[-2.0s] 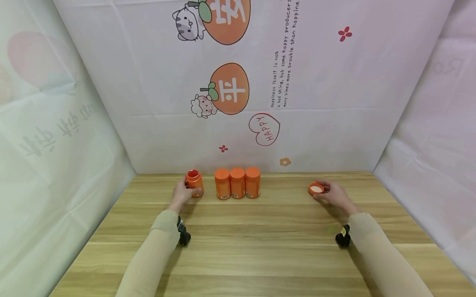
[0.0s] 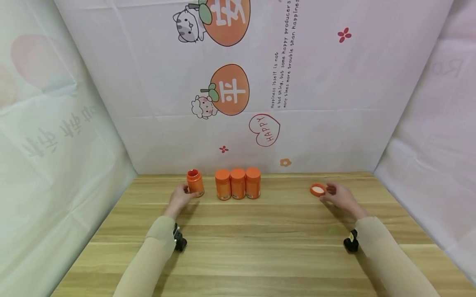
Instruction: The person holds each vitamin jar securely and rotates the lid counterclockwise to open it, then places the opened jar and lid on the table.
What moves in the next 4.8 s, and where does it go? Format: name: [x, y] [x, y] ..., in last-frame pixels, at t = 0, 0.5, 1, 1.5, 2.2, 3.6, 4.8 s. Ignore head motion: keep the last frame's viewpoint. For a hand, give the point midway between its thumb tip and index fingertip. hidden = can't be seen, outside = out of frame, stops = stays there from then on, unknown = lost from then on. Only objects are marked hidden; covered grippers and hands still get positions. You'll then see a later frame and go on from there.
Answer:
left hand: [198, 190] [197, 196] [200, 198] [206, 199] [215, 200] [225, 191] [228, 188]
right hand: [328, 190] [331, 193] [329, 200] [320, 205] [306, 205] [290, 204] [287, 205]

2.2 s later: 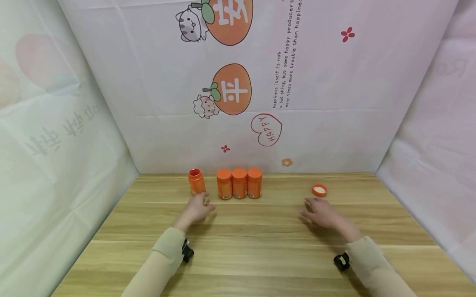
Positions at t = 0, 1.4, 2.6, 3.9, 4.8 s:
orange vitamin jar: [225, 186] [225, 186] [224, 186] [224, 193] [233, 196]
orange jar lid: [224, 174] [224, 174] [223, 175] [228, 179] [241, 187]
left hand: [216, 199] [226, 191] [229, 187] [228, 195] [238, 200]
right hand: [307, 205] [291, 204] [288, 205] [286, 204] [281, 202]

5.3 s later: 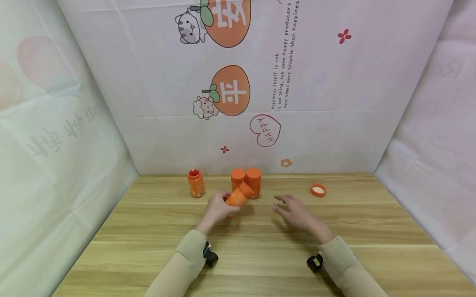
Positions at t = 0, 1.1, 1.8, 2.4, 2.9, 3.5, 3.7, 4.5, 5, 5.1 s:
orange vitamin jar: [237, 199] [245, 204] [250, 208] [252, 212] [254, 214] stops
orange jar lid: [246, 191] [256, 198] [261, 202] [264, 208] stops
left hand: [242, 203] [250, 209] [254, 212] [257, 217] [259, 218] stops
right hand: [278, 202] [271, 200] [265, 200] [263, 203] [265, 204] stops

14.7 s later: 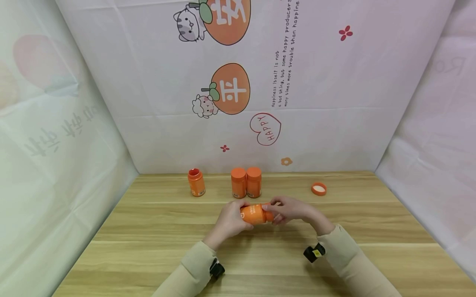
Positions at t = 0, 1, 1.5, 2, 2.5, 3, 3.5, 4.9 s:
orange jar lid: [269, 214] [268, 210] [269, 210] [269, 214] [269, 215] [269, 212] [268, 211] [272, 205]

